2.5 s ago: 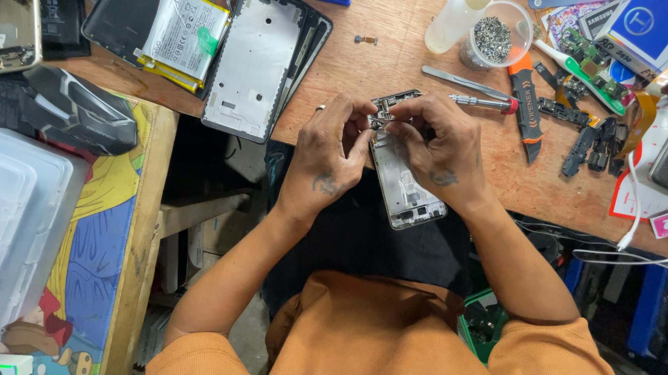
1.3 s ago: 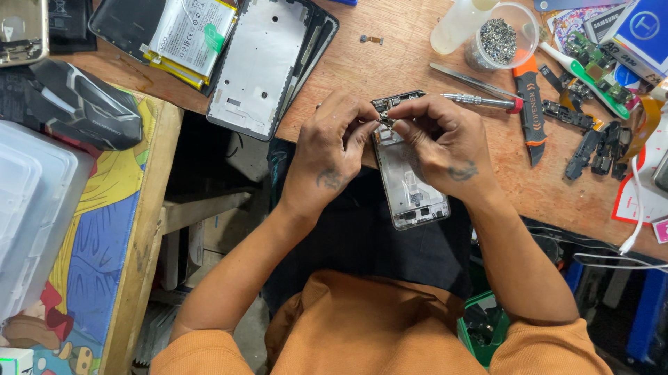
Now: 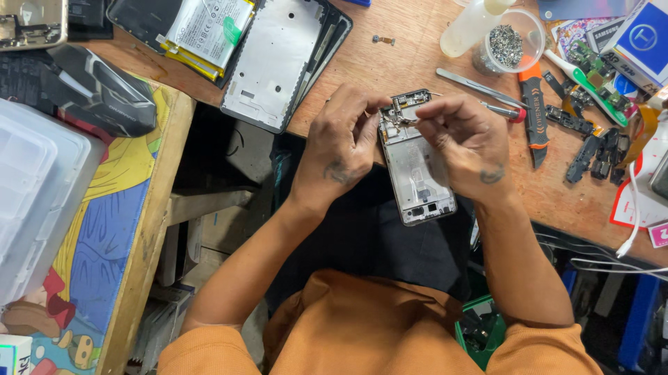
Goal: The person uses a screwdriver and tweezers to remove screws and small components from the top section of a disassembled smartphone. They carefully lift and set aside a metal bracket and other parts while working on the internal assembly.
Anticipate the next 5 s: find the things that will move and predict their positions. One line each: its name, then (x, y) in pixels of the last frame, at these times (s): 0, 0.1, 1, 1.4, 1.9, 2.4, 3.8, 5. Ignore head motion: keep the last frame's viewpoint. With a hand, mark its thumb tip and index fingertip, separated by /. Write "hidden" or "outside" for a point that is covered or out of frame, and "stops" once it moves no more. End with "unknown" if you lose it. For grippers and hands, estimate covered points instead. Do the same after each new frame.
small metal bracket: (405, 121) (417, 122) (463, 126) (487, 128) stops
left hand: (379, 115)/(387, 102) (381, 118)/(386, 101) (382, 118)/(386, 92) (388, 121)/(386, 115) (373, 114)/(382, 106) (377, 120)/(378, 116) (380, 123)/(375, 126) (382, 113)/(382, 101)
right hand: (422, 124)/(421, 110) (433, 124)/(436, 113) (444, 152)/(451, 139) (420, 152)/(427, 136) (413, 129)/(414, 109) (399, 132)/(399, 120) (405, 133)/(413, 116) (389, 142)/(407, 120)

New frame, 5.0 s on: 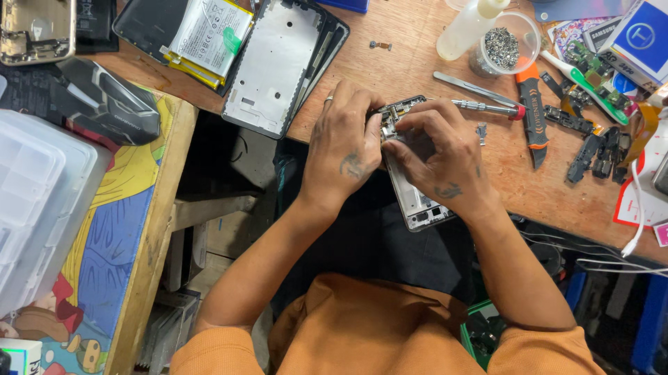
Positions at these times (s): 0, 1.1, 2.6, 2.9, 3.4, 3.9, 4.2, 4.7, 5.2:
open smartphone chassis: (413, 165) (420, 159) (416, 157) (415, 158) (416, 157) (416, 154) (413, 150) (418, 148) (419, 146)
red-capped precision screwdriver: (480, 106) (480, 106) (468, 94) (473, 100) (486, 102) (460, 125) (484, 108) (480, 92) (491, 79)
metal tweezers: (476, 90) (476, 90) (476, 90) (476, 90) (476, 90) (476, 90) (476, 90) (473, 75) (474, 85)
left hand: (380, 117)/(380, 105) (387, 118)/(393, 106) (383, 118)/(392, 97) (383, 118)/(393, 94) (382, 116)/(393, 96) (384, 116)/(393, 89) (379, 113)/(389, 82) (383, 110)/(395, 82) (381, 106)/(381, 102)
right hand: (387, 145)/(404, 124) (388, 145)/(413, 106) (476, 115)/(483, 99) (477, 109)/(481, 99) (485, 113)/(495, 109) (456, 142)/(457, 124) (479, 126)/(486, 116) (496, 106)/(494, 96) (486, 123)/(494, 114)

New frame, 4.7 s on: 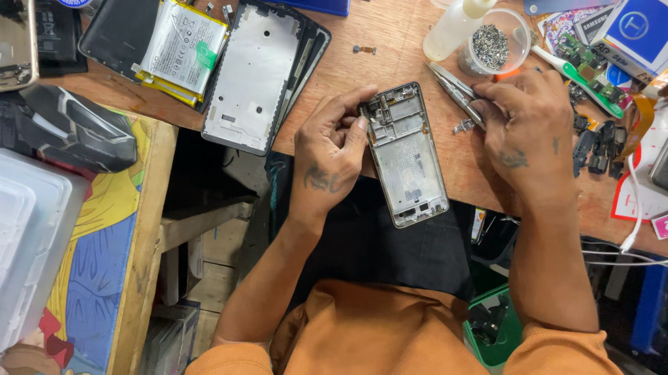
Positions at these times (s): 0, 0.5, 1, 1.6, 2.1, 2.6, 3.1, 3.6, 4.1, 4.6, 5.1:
open smartphone chassis: (405, 155) (406, 153) (404, 153) (418, 143) (408, 155) (409, 156) (406, 156) (404, 157) (405, 157) (403, 164) (405, 165)
red-capped precision screwdriver: (462, 101) (474, 91) stops
metal tweezers: (455, 81) (454, 100) (435, 141) (473, 138) (511, 127) (468, 151) (454, 143) (446, 149) (453, 158) (455, 146) (460, 150)
left hand: (366, 118)/(376, 88) (364, 113)/(364, 109) (357, 101)/(358, 110) (353, 101)/(362, 71) (371, 111)/(380, 91) (380, 120)/(380, 95) (378, 124)/(377, 92) (377, 124)/(374, 91) (376, 123)/(377, 90) (371, 123)/(377, 93) (368, 120)/(378, 92)
right hand: (484, 104)/(481, 94) (474, 125)/(482, 115) (428, 136)/(438, 140) (445, 129)/(451, 139) (483, 124)/(477, 121) (427, 138)/(436, 126) (420, 141)/(423, 125) (410, 145)/(414, 135) (407, 139)/(408, 132) (413, 138)/(423, 132) (412, 141)/(421, 132)

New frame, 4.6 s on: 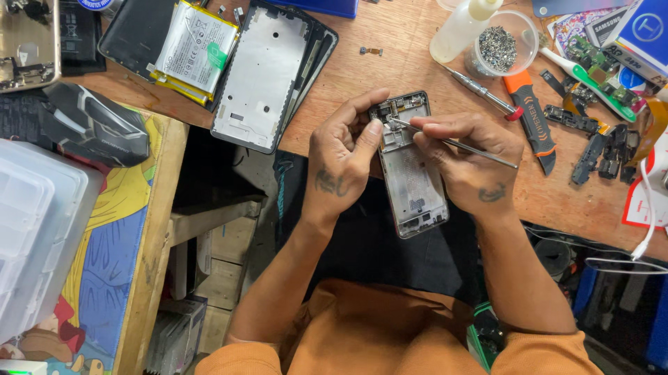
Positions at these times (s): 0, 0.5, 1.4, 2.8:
left hand: (378, 123)/(385, 93) (375, 119)/(386, 92) (377, 115)/(381, 90) (374, 120)/(380, 107)

